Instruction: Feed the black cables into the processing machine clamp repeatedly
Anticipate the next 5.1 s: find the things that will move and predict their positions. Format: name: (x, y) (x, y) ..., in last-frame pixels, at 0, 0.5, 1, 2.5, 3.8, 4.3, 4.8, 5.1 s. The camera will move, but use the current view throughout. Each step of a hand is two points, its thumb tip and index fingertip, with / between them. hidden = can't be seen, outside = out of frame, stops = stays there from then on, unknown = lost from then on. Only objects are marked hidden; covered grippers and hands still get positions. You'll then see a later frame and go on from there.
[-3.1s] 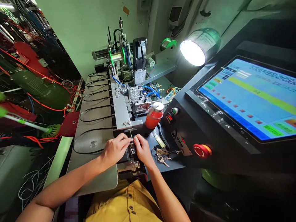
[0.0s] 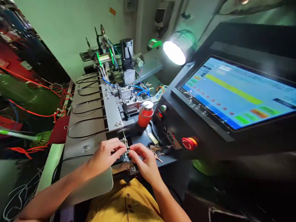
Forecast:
black cable: (60, 163) (60, 168) (54, 170) (68, 159) (68, 143) (59, 141) (46, 138) (68, 153)
left hand: (126, 149)/(126, 153) (129, 149)/(128, 155) (125, 142)/(124, 149) (122, 144)/(126, 143) (81, 139)/(79, 147) unknown
right hand: (130, 150)/(130, 152) (133, 151)/(131, 157) (135, 146)/(133, 150) (128, 137)/(130, 144) (150, 149)/(146, 146) (147, 149)/(144, 147) (145, 150)/(141, 148) (142, 151)/(138, 152)

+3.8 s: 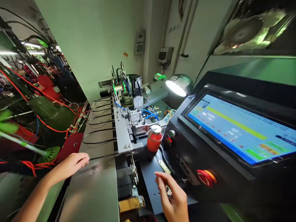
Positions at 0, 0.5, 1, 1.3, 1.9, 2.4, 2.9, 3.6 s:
black cable: (79, 162) (74, 158) (68, 153) (79, 172) (81, 172) (80, 174) (76, 172) (74, 170)
right hand: (159, 179)/(155, 175) (156, 178)/(152, 176) (154, 180)/(149, 177) (150, 180)/(147, 181) (140, 176)/(140, 184) (142, 175)/(139, 180) (148, 170)/(146, 174) (136, 162)/(138, 170)

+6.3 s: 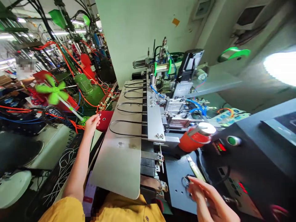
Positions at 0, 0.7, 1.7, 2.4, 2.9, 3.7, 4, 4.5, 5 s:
black cable: (96, 117) (110, 149) (102, 150) (103, 151) (106, 149) (105, 148) (108, 139) (105, 134) (100, 128)
left hand: (101, 116)/(102, 117) (168, 174)/(166, 178) (158, 155)/(155, 162) (158, 156)/(156, 159) (156, 158)/(161, 159) (155, 156)/(154, 158) (129, 139)/(124, 146) unknown

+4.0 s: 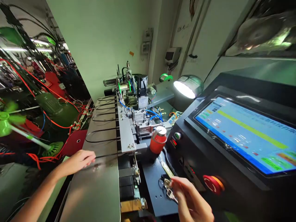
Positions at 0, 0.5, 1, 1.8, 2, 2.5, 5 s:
black cable: (79, 161) (72, 156) (63, 151) (85, 167) (86, 168) (77, 164) (82, 144)
right hand: (174, 184)/(171, 178) (161, 176)/(157, 173) (157, 174)/(153, 173) (147, 174)/(146, 178) (146, 176)/(143, 180) (155, 170)/(152, 174) unknown

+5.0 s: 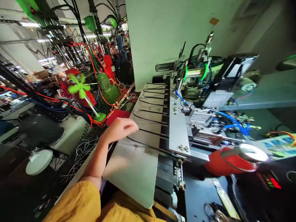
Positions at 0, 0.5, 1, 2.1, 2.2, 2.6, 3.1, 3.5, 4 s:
black cable: hidden hidden (121, 112) (122, 164) (122, 163) (122, 159) (123, 158) (121, 156) (122, 153)
left hand: (136, 131)/(138, 132) (122, 128)/(120, 125) (127, 111)/(128, 112) (193, 188)/(188, 194) (189, 182)/(184, 188) (180, 170)/(177, 176) (180, 169)/(176, 175) (178, 172)/(182, 173) (171, 170)/(175, 170)

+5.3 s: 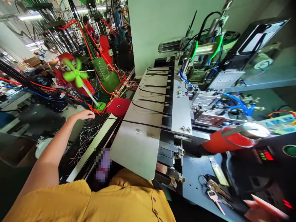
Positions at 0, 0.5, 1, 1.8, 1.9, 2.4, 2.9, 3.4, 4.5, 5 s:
black cable: (104, 117) (111, 111) (133, 127) (132, 129) (130, 128) (127, 127) (127, 126) (126, 125) (127, 115) (127, 115)
left hand: (98, 116)/(94, 119) (76, 83)/(91, 85) (192, 160)/(191, 164) (187, 154)/(182, 159) (183, 150)/(178, 156) (179, 150)/(175, 154) (179, 150)/(178, 151) (174, 150)/(179, 152) (128, 105)/(128, 108) (122, 112)/(120, 110)

